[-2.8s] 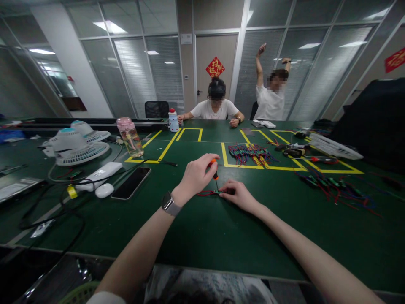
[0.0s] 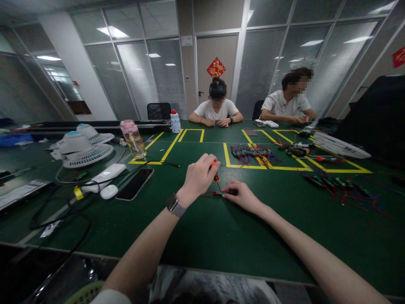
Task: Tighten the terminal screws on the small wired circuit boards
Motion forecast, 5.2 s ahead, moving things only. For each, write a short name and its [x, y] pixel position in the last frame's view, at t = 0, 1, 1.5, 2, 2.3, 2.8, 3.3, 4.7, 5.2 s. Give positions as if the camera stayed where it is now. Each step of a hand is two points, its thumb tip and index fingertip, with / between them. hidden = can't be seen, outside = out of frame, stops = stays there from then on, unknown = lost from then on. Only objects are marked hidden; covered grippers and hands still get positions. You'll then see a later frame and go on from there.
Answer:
left hand: [218, 162]/[217, 166] [215, 162]/[219, 160] [215, 162]/[219, 161] [221, 168]/[223, 162] [217, 162]/[214, 164] [214, 163]/[215, 161] [218, 164]/[218, 162] [223, 163]/[223, 162] [225, 164]/[224, 158]

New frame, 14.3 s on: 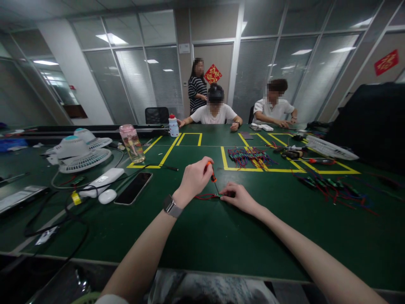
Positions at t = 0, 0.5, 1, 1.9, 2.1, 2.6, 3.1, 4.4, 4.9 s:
left hand: [210, 165]/[213, 165] [216, 166]/[216, 167] [216, 166]/[219, 164] [212, 161]/[215, 155] [215, 163]/[217, 160] stops

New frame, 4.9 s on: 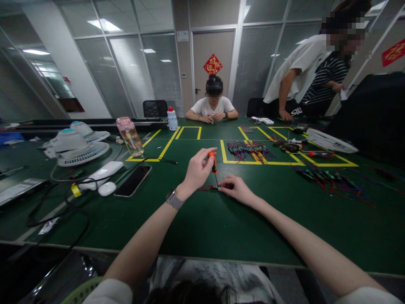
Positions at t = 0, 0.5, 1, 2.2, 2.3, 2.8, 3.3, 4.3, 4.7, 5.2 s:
left hand: [214, 156]/[219, 150] [215, 157]/[220, 151] [215, 156]/[219, 147] [220, 159]/[221, 156] [216, 156]/[220, 153] [217, 157]/[220, 150] [216, 156]/[222, 149] [215, 155]/[219, 150] [217, 158]/[217, 153] [225, 162]/[227, 158]

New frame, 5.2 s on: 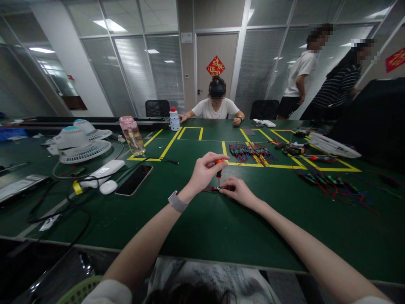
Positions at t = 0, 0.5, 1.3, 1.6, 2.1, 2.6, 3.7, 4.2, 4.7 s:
left hand: [227, 164]/[229, 160] [224, 161]/[227, 158] [217, 157]/[225, 149] [225, 163]/[226, 157] [220, 159]/[222, 156] [224, 161]/[225, 159] [222, 159]/[226, 156] [218, 156]/[224, 153] [218, 156]/[223, 151]

